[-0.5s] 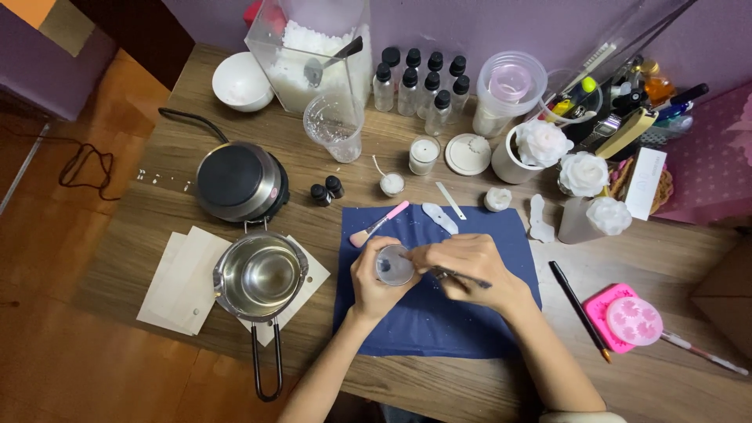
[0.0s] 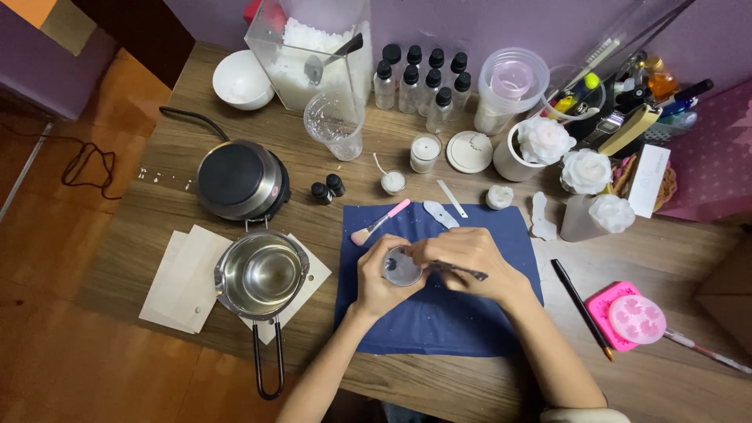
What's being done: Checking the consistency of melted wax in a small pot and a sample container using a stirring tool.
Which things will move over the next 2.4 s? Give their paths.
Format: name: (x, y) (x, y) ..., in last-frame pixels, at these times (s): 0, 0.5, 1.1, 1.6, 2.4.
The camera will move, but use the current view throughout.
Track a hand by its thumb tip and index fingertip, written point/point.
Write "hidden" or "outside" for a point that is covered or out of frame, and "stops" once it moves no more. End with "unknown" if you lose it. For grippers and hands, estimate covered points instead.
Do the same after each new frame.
thin metal stirring tool: (448, 267) (452, 285) (448, 268) (456, 267) (456, 257)
left hand: (427, 266)/(410, 249) (415, 265)/(400, 237) (416, 253)/(391, 236) (425, 265)/(410, 242) (425, 263)/(397, 239)
right hand: (431, 255)/(430, 270) (436, 282)/(423, 271) (432, 257)/(436, 276) (444, 251)/(427, 269) (462, 264)/(431, 265)

